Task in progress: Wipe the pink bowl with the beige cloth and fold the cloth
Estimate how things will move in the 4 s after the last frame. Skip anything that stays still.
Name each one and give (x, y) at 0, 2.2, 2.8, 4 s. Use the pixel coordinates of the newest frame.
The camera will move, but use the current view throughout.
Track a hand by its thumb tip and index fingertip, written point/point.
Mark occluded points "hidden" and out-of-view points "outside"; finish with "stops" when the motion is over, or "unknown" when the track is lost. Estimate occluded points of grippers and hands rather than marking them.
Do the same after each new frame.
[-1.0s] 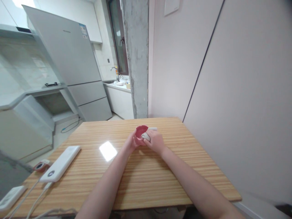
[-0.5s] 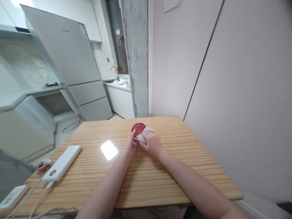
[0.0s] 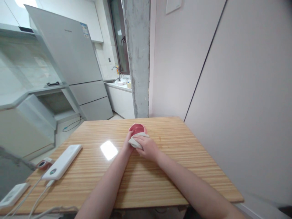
pink bowl: (137, 130) (146, 134) (143, 135) hidden
beige cloth: (137, 141) (152, 123) (150, 124) hidden
right hand: (137, 148)/(132, 140) (154, 127)/(148, 128) (151, 127)/(147, 123) unknown

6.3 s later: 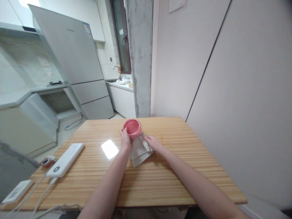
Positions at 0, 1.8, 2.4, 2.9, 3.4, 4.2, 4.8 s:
pink bowl: (132, 129) (178, 124) stops
beige cloth: (141, 151) (134, 136) (144, 144) (144, 137) (144, 137) (146, 137) (144, 137)
left hand: (126, 128)/(125, 127) (118, 126)/(122, 128) (131, 137)/(128, 135) (127, 134)/(122, 130) unknown
right hand: (144, 135)/(143, 136) (149, 143)/(146, 141) (161, 136)/(160, 127) (162, 133)/(163, 127) (162, 134)/(160, 129) (164, 133)/(162, 130) (154, 136)/(158, 130)

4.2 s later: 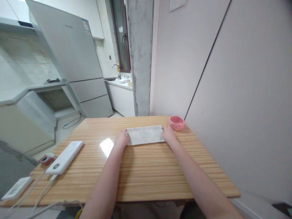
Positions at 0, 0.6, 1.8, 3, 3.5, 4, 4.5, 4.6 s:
pink bowl: (176, 123) (176, 123) (176, 123) (176, 123) (176, 123) (176, 123) (175, 122) (171, 120)
beige cloth: (145, 135) (143, 135) (142, 133) (185, 144) stops
left hand: (127, 137)/(128, 132) (127, 133)/(124, 133) (141, 130)/(142, 136) (142, 140)/(144, 140) (142, 140)/(144, 140) (144, 138)/(144, 141) (144, 137)/(144, 140) (144, 136)/(145, 134)
right hand: (163, 132)/(161, 128) (153, 134)/(157, 128) (141, 139)/(140, 139) (137, 138)/(136, 134) (138, 138)/(136, 134) (156, 127)/(156, 120) (170, 126)/(173, 124) (167, 126)/(169, 124)

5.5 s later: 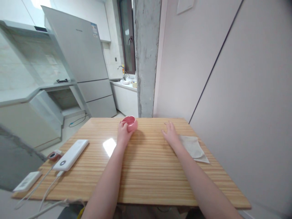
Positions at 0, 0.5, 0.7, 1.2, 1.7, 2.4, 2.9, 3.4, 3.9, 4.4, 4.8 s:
pink bowl: (130, 123) (107, 128) (107, 129) (108, 130) (108, 130) (108, 130) (108, 130) (108, 130) (108, 130) (109, 129) (141, 127)
beige cloth: (192, 148) (193, 149) (192, 149) (167, 150) (135, 145) (96, 154) stops
left hand: (134, 130)/(130, 128) (114, 129)/(111, 129) (114, 130)/(112, 130) (125, 127)/(120, 122) (124, 143)/(127, 133) (120, 143)/(117, 133) (153, 133)/(155, 134) (152, 135)/(155, 136) (153, 135)/(155, 137) (116, 128)/(113, 128) (144, 132)/(144, 132)
right hand: (163, 130)/(164, 124) (172, 136)/(173, 135) (173, 136)/(172, 136) (152, 137)/(154, 139) (159, 130)/(159, 128) (156, 133)/(154, 133) (153, 136)/(149, 129) (152, 137)/(148, 133) (152, 137)/(148, 132) (151, 138)/(149, 138) (155, 130)/(153, 127)

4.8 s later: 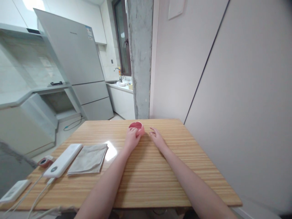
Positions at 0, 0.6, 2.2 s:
pink bowl: (136, 129) (143, 134) (141, 134)
beige cloth: (89, 159) (89, 159) (144, 133)
left hand: (140, 134)/(139, 134) (147, 140)/(147, 136) (142, 134)/(142, 129)
right hand: (150, 132)/(149, 128) (148, 134)/(146, 128) (145, 144)/(141, 137)

